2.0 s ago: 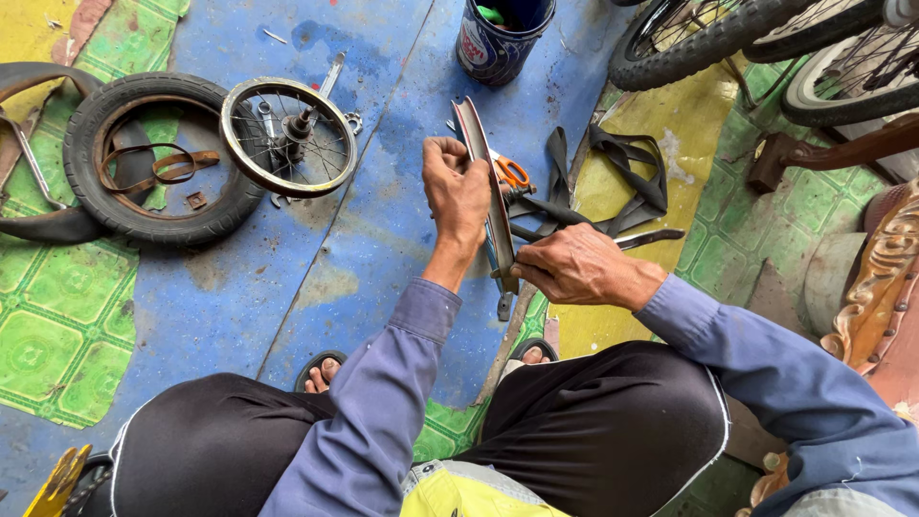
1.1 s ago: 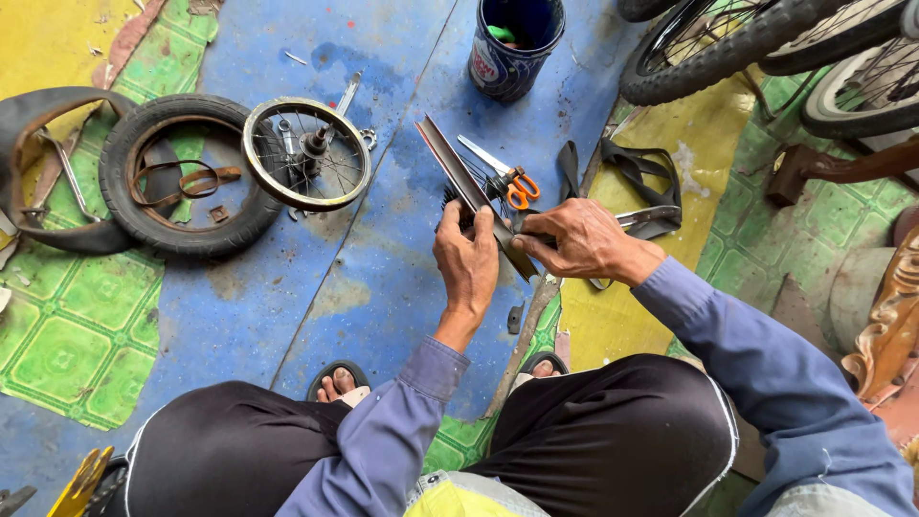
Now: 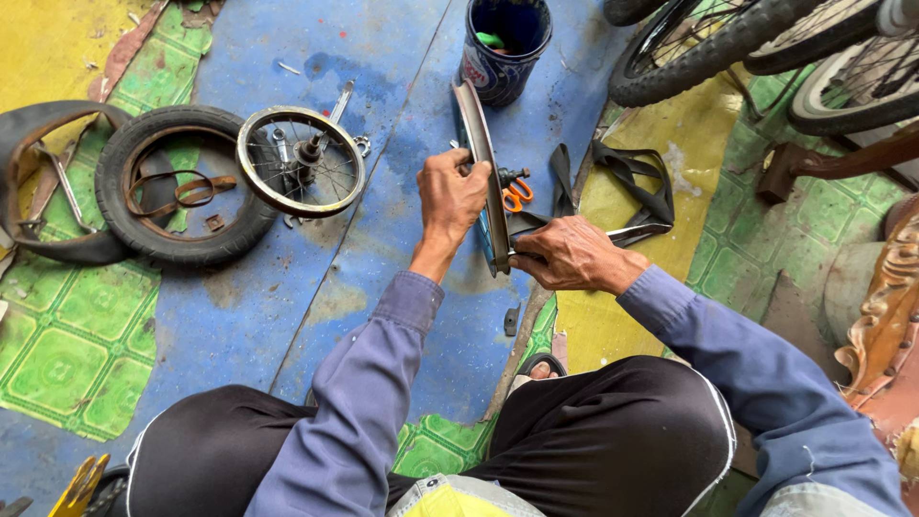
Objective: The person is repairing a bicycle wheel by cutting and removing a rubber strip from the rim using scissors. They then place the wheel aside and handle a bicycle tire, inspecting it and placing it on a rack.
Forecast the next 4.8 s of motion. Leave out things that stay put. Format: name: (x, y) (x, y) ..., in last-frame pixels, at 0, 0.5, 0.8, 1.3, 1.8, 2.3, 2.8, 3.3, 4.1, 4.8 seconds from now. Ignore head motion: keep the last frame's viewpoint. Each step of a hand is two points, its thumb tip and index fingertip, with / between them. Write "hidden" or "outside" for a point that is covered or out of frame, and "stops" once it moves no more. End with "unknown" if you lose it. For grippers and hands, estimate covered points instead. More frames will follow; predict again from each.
small blue-rimmed bicycle wheel with sprockets: (481, 178) (484, 171) (486, 170) (452, 180) (473, 207) (470, 200) (470, 196) (475, 195) (484, 210) (486, 208)
long metal tire lever: (579, 246) (593, 236) (594, 234) (579, 221) (587, 217) (578, 253) (572, 255) (571, 257) (580, 262) (582, 263)
left hand: (479, 161)/(473, 176) (485, 150)/(477, 165) (488, 146)/(482, 156) (476, 210)/(475, 214) (475, 190)/(470, 200) (471, 172)/(468, 182) (471, 164)/(469, 170) (485, 163)/(478, 172) (493, 168)/(492, 177) (497, 201)/(498, 173)
right hand: (513, 264)/(539, 261) (517, 252)/(542, 251) (519, 249)/(544, 249) (507, 237)/(519, 234) (504, 229)/(524, 227) (498, 275)/(521, 272) (501, 275)/(523, 274) (510, 277)/(523, 271) (518, 271)/(533, 271) (522, 264)/(535, 267)

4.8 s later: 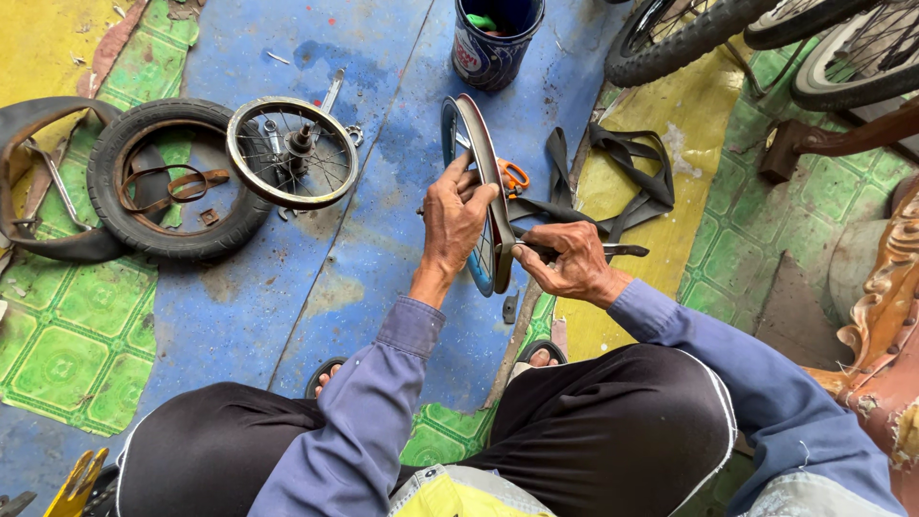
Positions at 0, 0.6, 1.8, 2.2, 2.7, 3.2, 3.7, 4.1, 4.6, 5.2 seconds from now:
small blue-rimmed bicycle wheel with sprockets: (478, 194) (479, 187) (480, 180) (469, 175) (470, 167) (465, 152) (442, 138) (431, 152) (429, 152) (432, 163)
long metal tire lever: (577, 247) (592, 234) (622, 236) (648, 233) (543, 235) (529, 196) (552, 202) (589, 220) (584, 217) (591, 210)
left hand: (489, 186)/(490, 158) (493, 183)/(498, 163) (499, 170)/(500, 154) (483, 153)/(487, 141) (479, 137)/(483, 127) (456, 146)/(447, 131) (480, 175)/(466, 160) (498, 172)/(478, 161) (500, 171)/(483, 163) (509, 170)/(496, 174)
right hand: (516, 250)/(530, 252) (517, 245)/(535, 240) (522, 257)/(554, 254) (546, 239)/(569, 241) (504, 231)/(521, 234) (497, 187)/(506, 187) (522, 178)/(538, 163) (533, 194)/(537, 189) (534, 191)/(535, 177) (547, 192)/(538, 153)

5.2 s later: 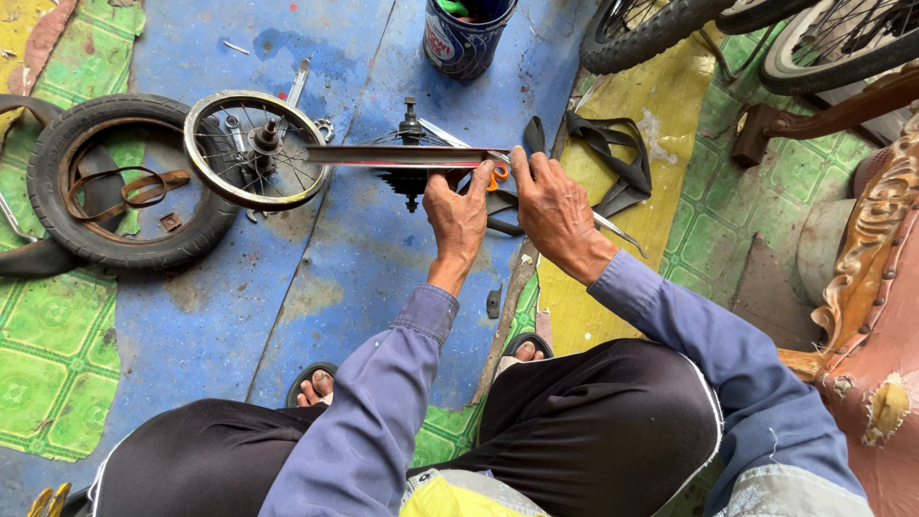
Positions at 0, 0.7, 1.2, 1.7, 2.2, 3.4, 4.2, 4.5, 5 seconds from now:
long metal tire lever: (573, 203) (568, 203) (569, 201) (564, 199) (574, 204) (549, 198) (568, 193) (574, 185) (620, 150)
left hand: (488, 164)/(475, 168) (468, 154)/(455, 164) (466, 154)/(455, 162) (466, 152)/(455, 163) (463, 157)/(446, 177) (461, 164)/(456, 166) (492, 152)/(481, 155) (500, 146)/(490, 153) (509, 162)/(491, 163)
right hand: (528, 186)/(518, 146) (519, 174)/(522, 168) (514, 174)/(520, 169) (517, 173)/(520, 160) (518, 176)/(518, 170) (490, 179)/(500, 171) (511, 170)/(511, 152) (518, 166)/(516, 140) (542, 164)/(550, 157)

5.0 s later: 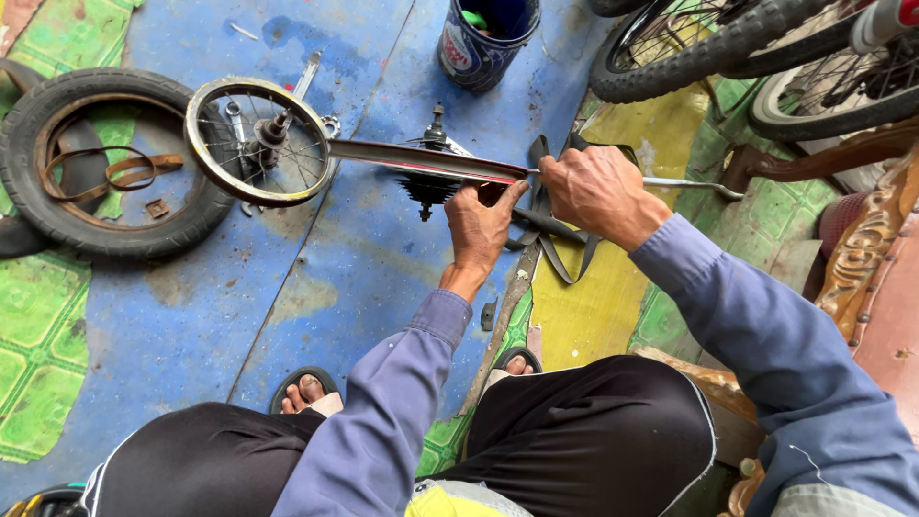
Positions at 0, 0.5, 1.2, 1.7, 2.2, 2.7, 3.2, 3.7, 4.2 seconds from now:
small blue-rimmed bicycle wheel with sprockets: (429, 162) (424, 157) (419, 146) (416, 142) (412, 142) (414, 142) (432, 172) (425, 181) (421, 180)
long metal tire lever: (633, 181) (623, 188) (591, 158) (589, 169) (580, 218) (593, 207) (556, 237) (542, 235) (570, 239)
left hand: (526, 182)/(506, 181) (509, 185)/(496, 186) (477, 190)/(474, 180) (453, 171)/(440, 198) (445, 162)/(444, 173) (448, 163)/(447, 168) (387, 143)/(398, 147) (401, 164)/(398, 157) (398, 165)/(381, 151)
right hand: (556, 186)/(564, 180) (513, 181)/(553, 188) (491, 200)/(527, 198) (498, 191)/(519, 190) (504, 204)/(516, 196) (497, 197)/(523, 201) (507, 248)/(517, 212) (479, 230)/(491, 209) (501, 212)/(507, 192)

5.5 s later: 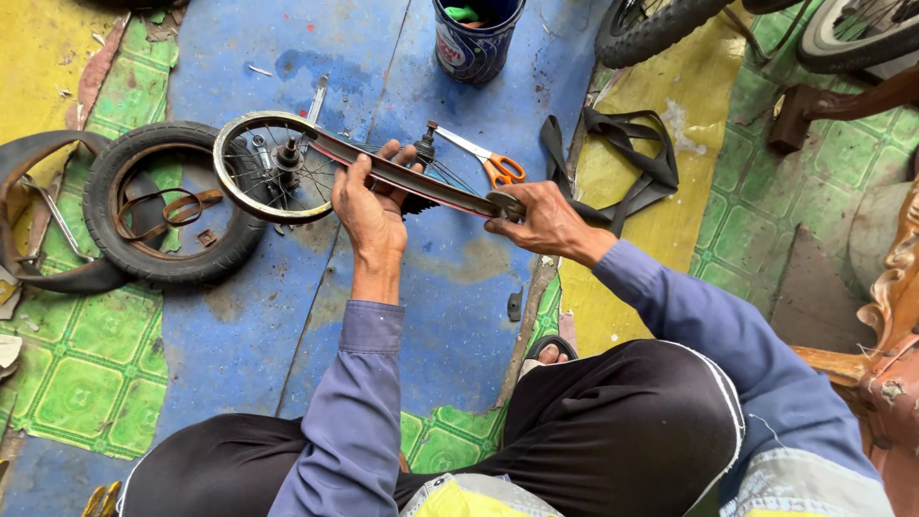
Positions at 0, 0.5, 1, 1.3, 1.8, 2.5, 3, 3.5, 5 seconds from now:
small blue-rimmed bicycle wheel with sprockets: (412, 177) (425, 175) (418, 178) (424, 167) (430, 169) (429, 168) (425, 165) (420, 166) (448, 157)
long metal tire lever: (531, 218) (526, 209) (538, 240) (547, 224) (557, 218) (561, 211) (559, 224) (550, 229) (551, 182)
left hand: (363, 159)/(361, 143) (399, 154)/(395, 150) (380, 147)/(368, 141) (390, 137)/(376, 131) (401, 138)/(383, 128) (430, 149)/(396, 145) (385, 127)/(372, 119) (378, 125)/(371, 119) (452, 110)/(443, 123)
right hand: (490, 227)/(495, 211) (480, 218)/(493, 187) (506, 230)/(517, 223) (507, 214)/(516, 209) (509, 190)/(518, 191) (522, 188)/(531, 187) (523, 204)/(531, 209) (502, 221)/(512, 204) (521, 165)/(530, 165)

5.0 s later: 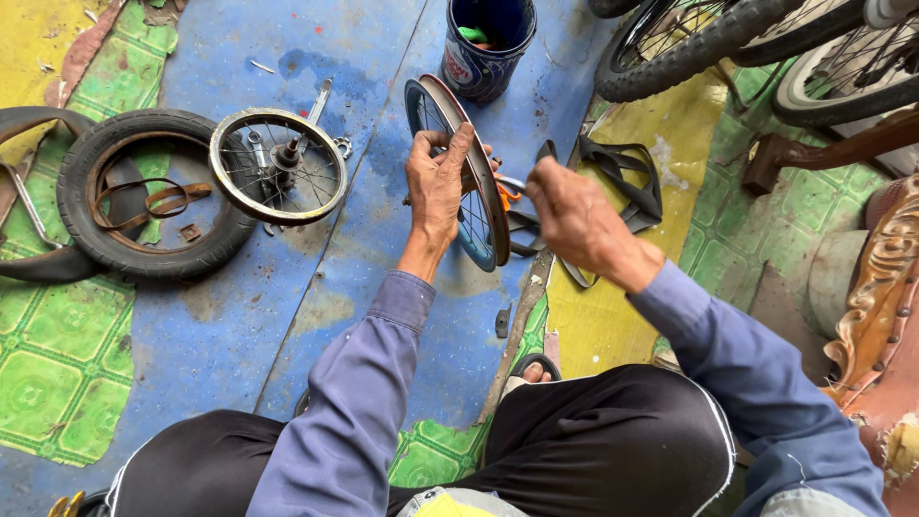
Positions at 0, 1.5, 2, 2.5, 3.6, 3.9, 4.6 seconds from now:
small blue-rimmed bicycle wheel with sprockets: (457, 172) (459, 175) (456, 173) (453, 176) (449, 180) (451, 182) (443, 185)
long metal tire lever: (557, 205) (547, 214) (550, 224) (569, 227) (587, 227) (628, 230) (601, 226)
left hand: (467, 128)/(454, 139) (481, 152)/(482, 150) (469, 145)/(474, 141) (479, 153)/(460, 145) (483, 168)/(453, 157) (487, 172)/(458, 162) (483, 173)/(448, 164)
right hand: (530, 187)/(538, 187) (520, 192)/(527, 193) (532, 210)/(530, 208) (541, 211)/(538, 198) (554, 212)/(554, 205) (559, 218)/(562, 213) (553, 211)/(554, 201)

